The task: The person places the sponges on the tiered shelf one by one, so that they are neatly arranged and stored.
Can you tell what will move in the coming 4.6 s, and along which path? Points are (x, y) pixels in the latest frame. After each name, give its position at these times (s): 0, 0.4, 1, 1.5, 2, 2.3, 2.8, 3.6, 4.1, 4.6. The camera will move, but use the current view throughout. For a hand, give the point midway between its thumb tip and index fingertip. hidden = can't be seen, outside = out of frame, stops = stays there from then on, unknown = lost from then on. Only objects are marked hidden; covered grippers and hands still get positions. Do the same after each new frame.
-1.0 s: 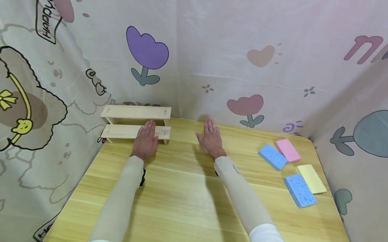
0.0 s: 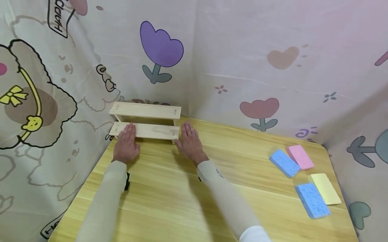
two-tier wooden shelf: (145, 121) (145, 121) (145, 121) (145, 121) (147, 122) (149, 122) (156, 123) (171, 125) (184, 125) (195, 127)
left hand: (129, 134) (121, 134) (117, 136) (117, 137) (119, 137) (121, 137) (128, 139) (145, 139) (158, 139) (168, 140)
right hand: (174, 132) (164, 134) unknown

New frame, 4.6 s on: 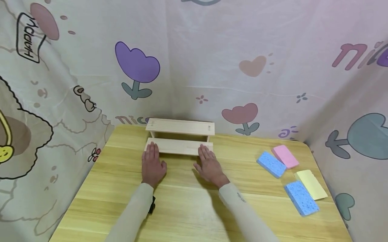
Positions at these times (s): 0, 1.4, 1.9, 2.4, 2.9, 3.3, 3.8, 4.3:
two-tier wooden shelf: (180, 137) (208, 139) stops
left hand: (154, 153) (182, 155) (185, 155) (186, 154) (177, 149) stops

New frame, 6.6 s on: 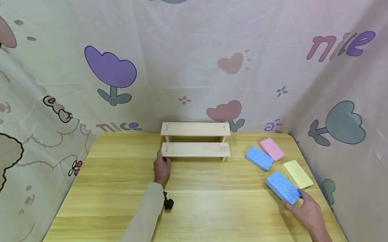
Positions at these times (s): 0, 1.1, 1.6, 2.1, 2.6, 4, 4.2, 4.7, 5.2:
blue sponge: (283, 188) (242, 161) (221, 145) (205, 132) (190, 126) (179, 126) stops
right hand: (290, 198) (249, 167) (228, 150) (211, 135) (196, 128) (183, 127) stops

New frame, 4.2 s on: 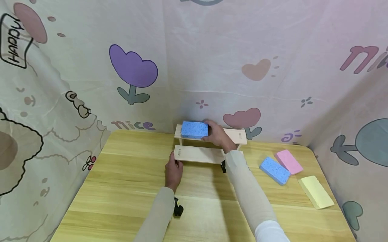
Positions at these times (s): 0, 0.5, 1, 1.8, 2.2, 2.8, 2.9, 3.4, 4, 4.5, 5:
right hand: (198, 131) (199, 132) (198, 131) (205, 126) (211, 129) (227, 142) (231, 144) (246, 157) (264, 172) (290, 183) (314, 192)

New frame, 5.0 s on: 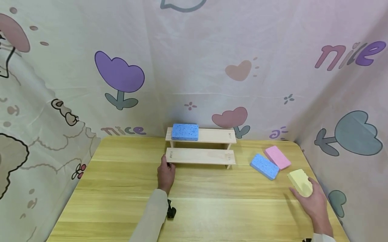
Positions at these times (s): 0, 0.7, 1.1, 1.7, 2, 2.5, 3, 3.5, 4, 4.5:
yellow sponge: (301, 182) (301, 182) (303, 184) (304, 184) (305, 184) (305, 186) (304, 186) (301, 175) (291, 169) (279, 168)
right hand: (301, 185) (308, 191) (309, 194) (310, 195) (311, 195) (312, 196) (312, 194) (310, 184) (299, 180) (286, 176)

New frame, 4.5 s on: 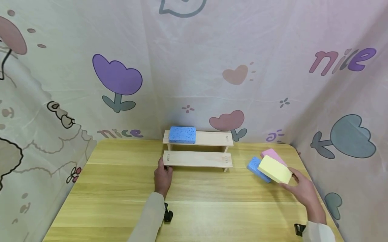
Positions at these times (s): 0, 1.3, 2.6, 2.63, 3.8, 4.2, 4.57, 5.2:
yellow sponge: (275, 170) (239, 156) (214, 137) (214, 137) (209, 137) stops
right hand: (282, 178) (246, 160) (220, 139) (220, 139) (214, 137) stops

